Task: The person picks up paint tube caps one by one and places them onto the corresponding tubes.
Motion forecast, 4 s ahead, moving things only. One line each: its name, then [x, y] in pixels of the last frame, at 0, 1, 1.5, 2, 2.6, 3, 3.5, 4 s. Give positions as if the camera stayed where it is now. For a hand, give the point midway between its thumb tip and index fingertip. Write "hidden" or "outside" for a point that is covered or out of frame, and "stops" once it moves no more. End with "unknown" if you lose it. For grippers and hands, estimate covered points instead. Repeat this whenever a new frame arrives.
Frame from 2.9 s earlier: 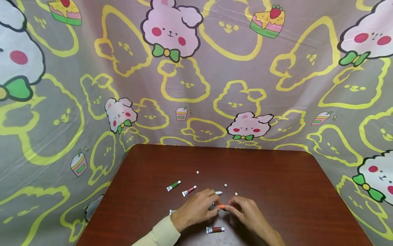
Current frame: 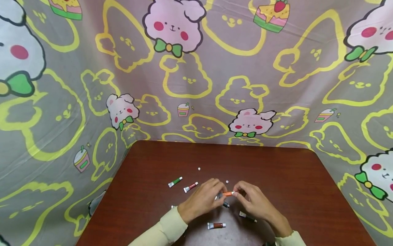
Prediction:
orange paint tube: [227, 194] [212, 211] [206, 214] [206, 215] hidden hidden hidden hidden
small white cap: [233, 193] [217, 209] [212, 212] [212, 213] [212, 211] hidden hidden hidden
small white cap: [237, 190] [237, 190] [237, 190] [237, 190] [237, 190] [241, 189] [246, 188] [247, 186]
left hand: [225, 195] [210, 212] [205, 215] [205, 216] [212, 211] [225, 209] [238, 210] [244, 215]
right hand: [233, 195] [242, 191] [239, 192] [237, 191] [238, 191] [242, 189] [245, 189] [245, 187]

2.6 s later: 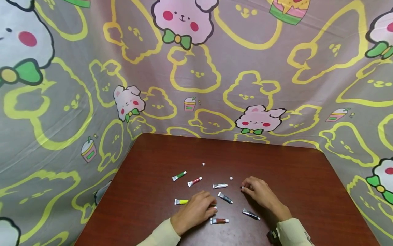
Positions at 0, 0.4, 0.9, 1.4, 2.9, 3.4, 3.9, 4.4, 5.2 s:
black paint tube: [251, 214] [251, 214] [251, 214] [251, 214] [250, 209] [242, 203] stops
small white cap: [242, 188] [246, 187] [252, 187] [252, 185] [254, 193] [255, 199] [253, 205] [250, 208] [248, 207]
left hand: [216, 208] [229, 206] [242, 207] [249, 213] [249, 210] [241, 205] [242, 206] stops
right hand: [242, 189] [247, 187] [251, 187] [250, 185] [254, 195] [255, 200] [253, 207] [250, 211] [250, 208]

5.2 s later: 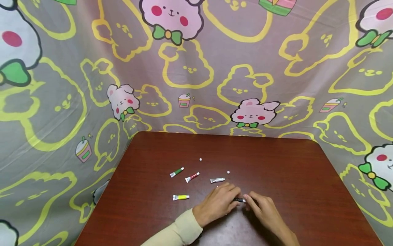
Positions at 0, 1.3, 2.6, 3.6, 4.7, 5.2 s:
black paint tube: [238, 200] [239, 200] [247, 208] [249, 217] [244, 217] [244, 217]
small white cap: [244, 200] [245, 200] [252, 209] [254, 216] [250, 213] [250, 213]
left hand: [239, 202] [241, 202] [247, 211] [249, 218] [223, 190] [223, 191]
right hand: [246, 201] [246, 203] [254, 197] [247, 179] [234, 173] [229, 173]

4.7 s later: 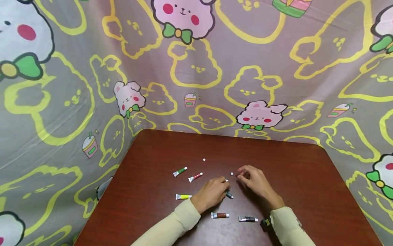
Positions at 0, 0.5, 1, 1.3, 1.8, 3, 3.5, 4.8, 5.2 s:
small white cap: [232, 174] [232, 174] [232, 175] [233, 175] [240, 176] [244, 188] [242, 190] stops
right hand: [239, 175] [233, 175] [232, 176] [234, 176] [241, 178] [242, 190] stops

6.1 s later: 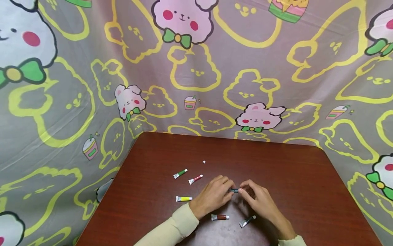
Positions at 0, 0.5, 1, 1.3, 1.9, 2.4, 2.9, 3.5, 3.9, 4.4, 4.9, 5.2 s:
left hand: [233, 192] [235, 191] [235, 192] [234, 191] [230, 192] [229, 192] [220, 185] [208, 179] [203, 177] [199, 177] [198, 177] [202, 178]
right hand: [240, 190] [242, 191] [243, 192] [244, 185] [244, 185] [240, 182] [234, 174] [227, 170] [223, 168] [215, 163] [206, 159] [203, 161]

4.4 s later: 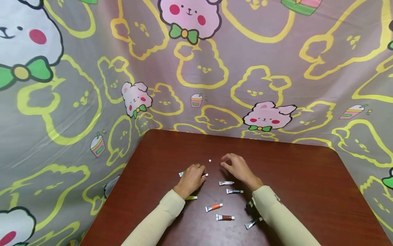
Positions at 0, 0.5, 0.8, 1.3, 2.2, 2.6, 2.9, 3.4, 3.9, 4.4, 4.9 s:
small white cap: [210, 161] [210, 161] [209, 160] hidden hidden hidden [227, 166] [231, 177] [233, 185] stops
left hand: [204, 176] [204, 176] [207, 178] [224, 181] [225, 182] [222, 181] [222, 182] [222, 183] [224, 187] stops
right hand: [221, 163] [212, 158] [209, 160] [209, 158] [216, 157] [224, 162] [226, 167] [229, 178] [231, 188] stops

